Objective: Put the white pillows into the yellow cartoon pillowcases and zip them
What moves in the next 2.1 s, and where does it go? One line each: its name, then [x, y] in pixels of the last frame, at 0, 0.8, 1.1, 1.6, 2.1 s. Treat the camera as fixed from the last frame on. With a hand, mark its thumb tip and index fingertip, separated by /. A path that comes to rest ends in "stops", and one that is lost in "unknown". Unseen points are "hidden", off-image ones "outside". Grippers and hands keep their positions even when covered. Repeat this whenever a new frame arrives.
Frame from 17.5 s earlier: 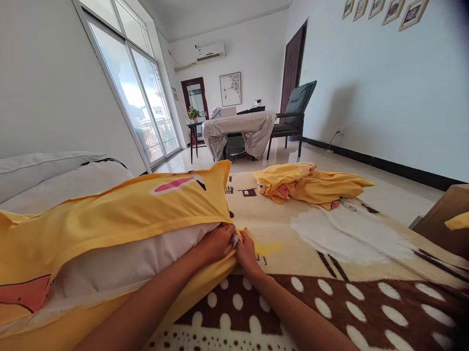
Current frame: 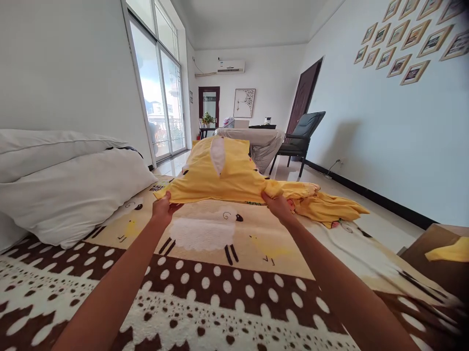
yellow cartoon pillowcase: [218, 177] [217, 217] stops
white pillow: [218, 156] [215, 189] [216, 188] [217, 190] [218, 191]
right hand: [261, 191]/[263, 191] [276, 237]/[280, 241] [269, 218]/[272, 226] [259, 221]/[261, 232] [259, 220]/[261, 232]

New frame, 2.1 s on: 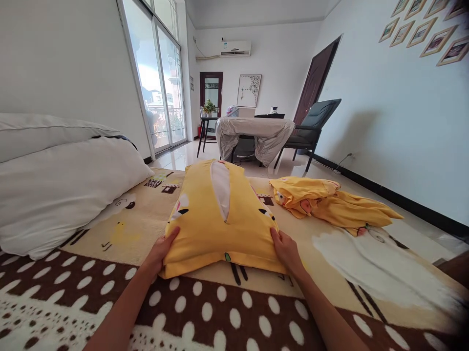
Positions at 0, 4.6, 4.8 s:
yellow cartoon pillowcase: [221, 224] [200, 271] [197, 275]
white pillow: [221, 191] [188, 248] [186, 249]
left hand: [181, 227]/[184, 233] [112, 242]/[113, 250] unknown
right hand: [272, 228]/[275, 243] [254, 298]/[266, 291] [254, 303]/[265, 294]

